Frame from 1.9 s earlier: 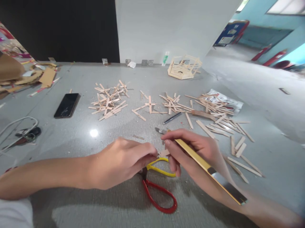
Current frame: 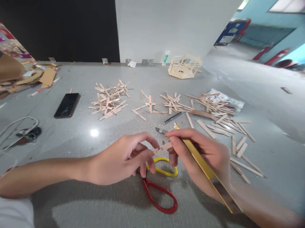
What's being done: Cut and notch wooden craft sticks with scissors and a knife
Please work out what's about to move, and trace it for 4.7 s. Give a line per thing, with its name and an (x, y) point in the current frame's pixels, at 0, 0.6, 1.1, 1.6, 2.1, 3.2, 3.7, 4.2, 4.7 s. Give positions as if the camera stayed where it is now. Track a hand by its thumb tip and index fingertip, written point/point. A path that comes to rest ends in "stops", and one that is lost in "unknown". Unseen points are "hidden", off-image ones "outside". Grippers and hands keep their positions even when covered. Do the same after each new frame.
notched wooden craft stick: (161, 149) (150, 145) (147, 147) stops
slim gold metal craft knife: (210, 174) (176, 144) (173, 141) (172, 145) (172, 145) (170, 143) (171, 144) (170, 146) (172, 142)
left hand: (156, 150)/(157, 154) (144, 143)/(144, 146) (152, 170)/(146, 153) (153, 173)/(148, 153) (153, 171)/(148, 152) stops
right hand: (171, 138)/(166, 141) (153, 139)/(153, 139) (151, 137)/(155, 149) (150, 140)/(158, 150) (149, 140)/(159, 150) (148, 140)/(156, 150) (148, 141)/(157, 150) (147, 142)/(159, 150) (150, 139)/(157, 150)

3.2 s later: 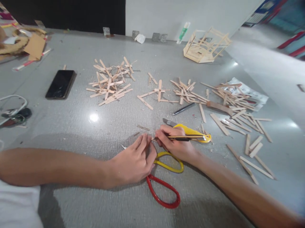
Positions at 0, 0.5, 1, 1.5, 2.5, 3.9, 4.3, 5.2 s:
slim gold metal craft knife: (180, 137) (180, 138) (179, 141) (182, 136) (177, 144) (177, 141) (180, 137) (177, 140)

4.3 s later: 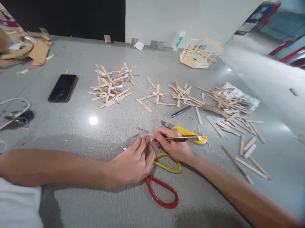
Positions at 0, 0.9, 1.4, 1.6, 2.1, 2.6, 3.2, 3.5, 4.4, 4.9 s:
notched wooden craft stick: (151, 141) (151, 140) (150, 141) (150, 141) (152, 140) (153, 140) (148, 133) (146, 138) (163, 116) (179, 138)
slim gold metal craft knife: (177, 139) (175, 141) (172, 143) (173, 142) (182, 128) (175, 122) (173, 123) (175, 125) (201, 122) (179, 146)
left hand: (153, 165)/(152, 145) (152, 164)/(152, 145) (153, 164)/(153, 144) (153, 164)/(152, 144) (153, 165)/(151, 145) (153, 165)/(151, 145) (132, 138)/(139, 135) (142, 131)/(148, 133) (159, 124)/(155, 133) (172, 147)/(167, 162)
right hand: (153, 133)/(160, 144) (151, 136)/(164, 145) (150, 138)/(161, 147) (151, 137)/(161, 146) (169, 121)/(162, 128) (168, 120)/(162, 126) (169, 120)/(162, 124) (169, 121)/(165, 127) (194, 131)/(199, 121) (180, 147)/(172, 149)

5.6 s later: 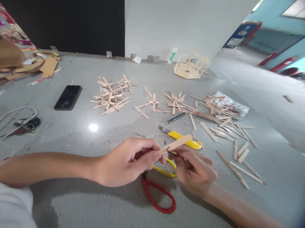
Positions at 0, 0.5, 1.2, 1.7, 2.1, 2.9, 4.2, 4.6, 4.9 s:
notched wooden craft stick: (172, 146) (171, 147) (150, 130) (149, 132) (148, 133) (148, 133) (148, 132) (147, 131) (148, 133)
slim gold metal craft knife: (173, 154) (173, 155) (159, 139) (154, 141) (153, 141) stops
left hand: (164, 151)/(162, 166) (162, 152)/(158, 168) (149, 134)/(144, 145) (144, 136)/(139, 144) stops
right hand: (175, 153)/(165, 157) (173, 152)/(161, 154) (160, 144)/(156, 139) (153, 142)/(148, 140) (152, 140)/(149, 149) (152, 139)/(151, 151) (151, 138)/(145, 145) stops

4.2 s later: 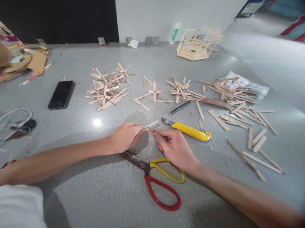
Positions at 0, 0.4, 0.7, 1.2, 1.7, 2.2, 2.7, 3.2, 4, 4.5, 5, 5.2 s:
notched wooden craft stick: (149, 126) (147, 124) (149, 127) (147, 123) (148, 125) (150, 126) (148, 125) (148, 124) (150, 113) (158, 117) (164, 128) (167, 136)
slim gold metal craft knife: (153, 134) (152, 133) (153, 134) (154, 133) (153, 134) (153, 134) (152, 134) (152, 133) (169, 125) (172, 130) (176, 137) (171, 146)
left hand: (144, 130)/(140, 138) (144, 129)/(138, 138) (145, 130)/(140, 138) (142, 128)/(137, 137) (144, 129)/(140, 137) (145, 129)/(141, 137) (144, 129)/(140, 137) (144, 129)/(141, 137) (145, 123)/(141, 135) (148, 132)/(140, 153) (157, 138)/(153, 155) (160, 145)/(155, 162)
right hand: (152, 133)/(146, 139) (151, 132)/(146, 139) (151, 132)/(146, 138) (152, 131)/(147, 138) (152, 132)/(145, 136) (152, 132)/(145, 137) (151, 132)/(146, 139) (151, 131)/(145, 136) (169, 123)/(164, 122) (166, 126)/(166, 115) (174, 140)/(170, 137) (173, 148)/(165, 135)

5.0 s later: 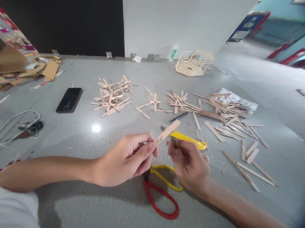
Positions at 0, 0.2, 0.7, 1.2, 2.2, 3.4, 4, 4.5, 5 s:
notched wooden craft stick: (164, 134) (167, 141) (169, 145) (164, 143) (164, 142) (165, 147) (166, 148) (168, 149) (169, 156)
slim gold metal craft knife: (174, 144) (170, 151) (171, 155) (169, 153) (167, 153) (168, 154) (169, 158) (169, 158) (168, 163)
left hand: (158, 142)/(154, 158) (161, 149)/(156, 165) (165, 154)/(161, 171) (166, 155)/(160, 172) (165, 154)/(159, 170) (166, 159)/(158, 173) (164, 160)/(159, 174) (164, 162)/(159, 177) (167, 167)/(160, 183)
right hand: (173, 147)/(169, 144) (172, 154)/(165, 141) (174, 156)/(176, 147) (170, 153)/(171, 145) (171, 153)/(169, 145) (167, 152)/(160, 145) (169, 156)/(158, 148) (169, 155)/(156, 150) (168, 165)/(156, 171)

